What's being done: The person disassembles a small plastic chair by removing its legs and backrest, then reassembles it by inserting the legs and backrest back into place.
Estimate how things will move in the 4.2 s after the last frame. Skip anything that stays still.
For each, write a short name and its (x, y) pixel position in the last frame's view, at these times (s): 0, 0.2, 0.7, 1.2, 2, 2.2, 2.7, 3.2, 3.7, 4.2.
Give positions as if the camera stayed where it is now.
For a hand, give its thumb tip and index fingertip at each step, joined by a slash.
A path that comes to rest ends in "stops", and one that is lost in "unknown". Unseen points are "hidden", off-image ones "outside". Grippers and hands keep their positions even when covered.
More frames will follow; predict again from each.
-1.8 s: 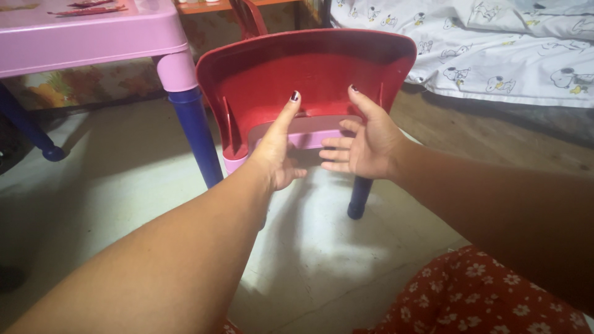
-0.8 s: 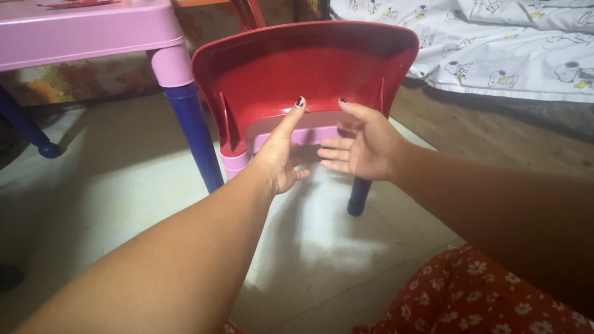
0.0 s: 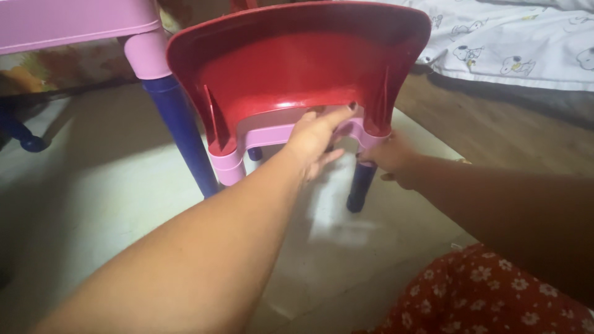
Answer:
pink plastic chair with red backrest: (297, 107) (296, 104) (289, 94) (287, 63) (273, 115) (269, 122) (265, 148) (279, 157) stops
blue plastic chair leg: (361, 182) (361, 180) (369, 168) (423, 144) (407, 111) (399, 109) (387, 114) (389, 111) (385, 114) (380, 114)
blue plastic chair leg: hidden hidden hidden (290, 205) (340, 212) (342, 212) (348, 215) (358, 211) stops
blue plastic chair leg: (254, 152) (254, 152) (277, 151) (303, 150) (337, 144) (334, 145) (334, 149) (338, 148) stops
blue plastic chair leg: hidden hidden hidden (376, 105) (385, 64) (375, 63) (354, 71) (349, 68) stops
left hand: (347, 113)/(329, 114) (346, 99)/(349, 97) (323, 85)/(335, 87) (294, 60)/(319, 53) (253, 117)/(281, 128) (250, 127)/(280, 135) (300, 129)/(294, 123) (315, 140)/(315, 98) (318, 135)/(323, 110) (314, 137)/(320, 113)
right hand: (361, 157)/(366, 144) (358, 156)/(364, 138) (360, 144)/(371, 113) (384, 118)/(391, 82) (354, 120)/(355, 83) (348, 122)/(346, 88) (330, 131)/(325, 101) (327, 139)/(330, 107) (346, 145)/(342, 129) (347, 143)/(340, 128)

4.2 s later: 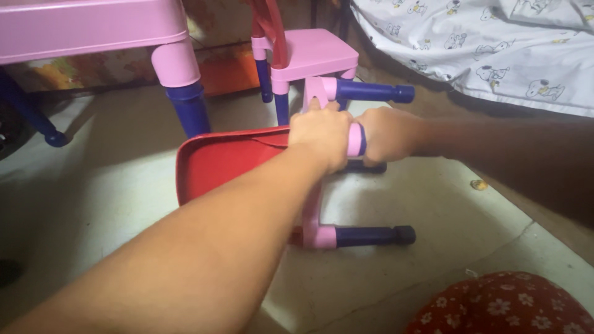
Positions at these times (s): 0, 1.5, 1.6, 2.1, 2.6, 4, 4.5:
blue plastic chair leg: (408, 139) (421, 136) (421, 135) (410, 147) (458, 191) (430, 221) (444, 218)
left hand: (334, 155)/(342, 130) (329, 155)/(337, 123) (329, 156)/(335, 122) (324, 158)/(335, 125) (324, 156)/(337, 126) (323, 157)/(335, 123) (326, 162)/(337, 119)
right hand: (369, 162)/(361, 147) (351, 161)/(356, 131) (349, 159)/(353, 128) (373, 169)/(371, 154) (423, 195)/(428, 175) (401, 218)/(391, 196) (353, 252)/(344, 234)

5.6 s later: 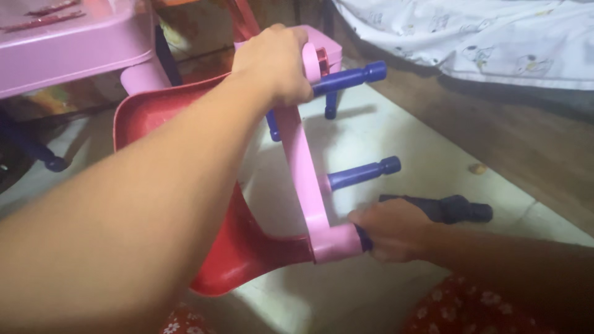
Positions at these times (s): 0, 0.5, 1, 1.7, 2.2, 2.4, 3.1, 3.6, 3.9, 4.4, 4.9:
pink plastic chair with red backrest: (292, 162) (293, 170) (294, 171) (261, 167) (294, 152) (308, 140) (310, 129) (309, 127) (308, 127) (311, 126) (314, 124)
blue plastic chair leg: (416, 223) (429, 229) (434, 213) (429, 224) (479, 262) (461, 213) (409, 156) (402, 153) (404, 151) (404, 153) (455, 152)
blue plastic chair leg: (364, 173) (365, 194) (372, 193) (380, 208) (386, 221) (389, 227) (384, 220) stops
blue plastic chair leg: (348, 79) (341, 102) (348, 103) (322, 143) (364, 152) (376, 145) hidden hidden hidden hidden (374, 143)
left hand: (300, 97)/(298, 60) (298, 99)/(294, 66) (338, 112)/(328, 48) (330, 271)/(326, 221) (339, 247)/(347, 213) (336, 222)/(343, 192) (335, 186)/(337, 160) (336, 180)/(340, 163) (337, 179)/(341, 160) (341, 181)/(345, 161) (334, 177)/(341, 155)
right hand: (373, 243)/(361, 233) (376, 250)/(369, 241) (387, 243)/(373, 231) (386, 245)/(363, 236) (396, 249)/(381, 240) (397, 222)/(375, 213) (374, 184)/(361, 178) (367, 180)/(365, 171) (372, 177)/(362, 167) (377, 181)/(360, 169) (439, 177)/(434, 151)

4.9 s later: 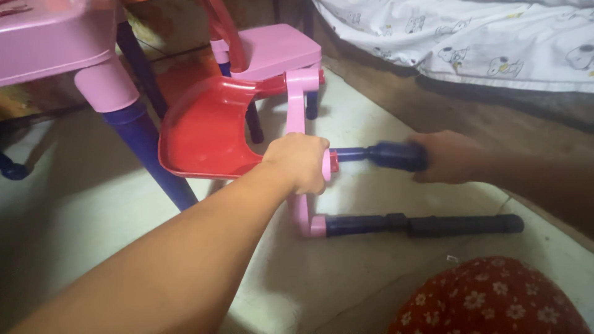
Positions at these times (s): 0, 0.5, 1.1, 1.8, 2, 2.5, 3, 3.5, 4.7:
pink plastic chair with red backrest: (288, 130) (285, 137) (285, 137) (284, 131) (289, 136) (301, 150) (280, 122) (275, 148) (251, 155)
blue plastic chair leg: (432, 160) (453, 186) (443, 204) (439, 179) stops
blue plastic chair leg: (367, 224) (367, 224) (367, 224) (367, 224) (385, 218) (426, 203) (424, 173) (387, 168) (353, 178)
blue plastic chair leg: (357, 153) (357, 153) (357, 153) (357, 153) (358, 153) (388, 173) (379, 202) (370, 232) (339, 238)
left hand: (310, 186)/(317, 162) (304, 188)/(313, 166) (303, 185)/(311, 167) (303, 174)/(316, 151) (313, 166)/(320, 131) (307, 120)/(306, 78) (346, 232)/(323, 167) (314, 214)/(304, 160) (288, 195)/(289, 166)
right hand: (415, 181)/(410, 154) (446, 202)/(430, 185) (435, 218)/(425, 205) (347, 250)/(339, 211) (352, 257)/(333, 211) (375, 225)/(365, 218) (362, 211)/(354, 192) (350, 196)/(329, 186) (318, 198)/(320, 190)

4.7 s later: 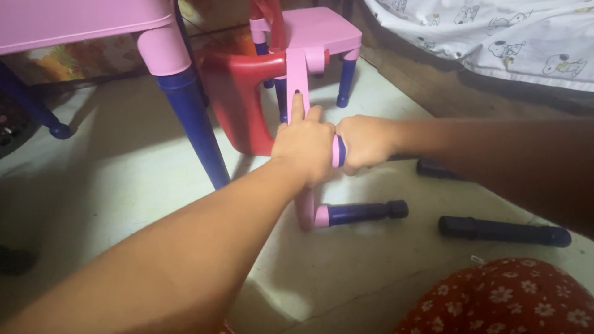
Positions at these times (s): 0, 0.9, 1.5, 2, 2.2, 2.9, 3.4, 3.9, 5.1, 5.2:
pink plastic chair with red backrest: (292, 125) (290, 124) (291, 127) (287, 125) (288, 125) (287, 125) (291, 128) (294, 150) (318, 144) (318, 143)
blue plastic chair leg: (394, 151) (401, 142) (431, 151) (483, 187) (480, 199) (475, 191) (471, 183) stops
blue plastic chair leg: (368, 212) (368, 212) (368, 212) (368, 212) (368, 212) (368, 212) (368, 212) (384, 226) (404, 152) (403, 149)
left hand: (323, 167)/(326, 140) (317, 170)/(324, 138) (310, 171)/(316, 142) (305, 172)/(309, 139) (302, 176)/(307, 143) (303, 177)/(310, 135) (318, 159)/(315, 114) (314, 115)/(323, 53) (327, 119)/(320, 81) (327, 115)/(323, 79)
right hand: (352, 173)/(354, 167) (354, 161)/(344, 145) (409, 169)/(401, 142) (468, 200)/(457, 171) (466, 213)/(459, 194) (397, 195)/(395, 169) (356, 241)/(333, 195) (359, 242)/(337, 223) (373, 172)/(356, 162) (368, 167)/(355, 157)

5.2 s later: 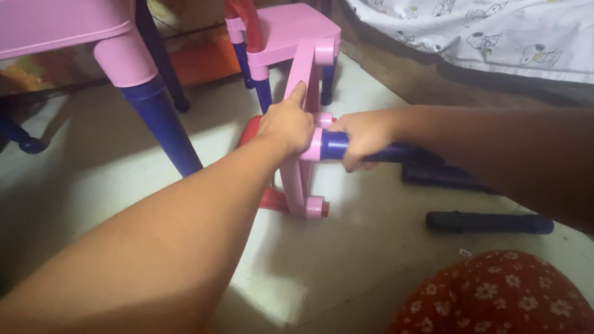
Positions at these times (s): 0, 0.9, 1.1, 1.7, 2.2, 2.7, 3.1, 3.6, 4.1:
pink plastic chair with red backrest: (297, 147) (301, 144) (303, 145) (301, 144) (302, 142) (299, 137) (305, 137) (313, 143) (314, 139)
blue plastic chair leg: (382, 150) (384, 146) (383, 146) (388, 144) (418, 177) (412, 199) (421, 208) stops
left hand: (304, 118)/(299, 80) (307, 115)/(308, 78) (308, 116)/(308, 79) (305, 113)/(305, 80) (305, 113)/(306, 78) (301, 112)/(302, 79) (306, 120)/(307, 87) (318, 123)/(275, 126) (309, 143)/(264, 136)
right hand: (349, 170)/(336, 159) (344, 163)/(337, 156) (342, 161)/(338, 151) (378, 167)/(364, 152) (411, 194)/(399, 176) (407, 214)/(392, 195) (396, 208)/(390, 194) (327, 154)/(332, 149) (337, 91)/(333, 105)

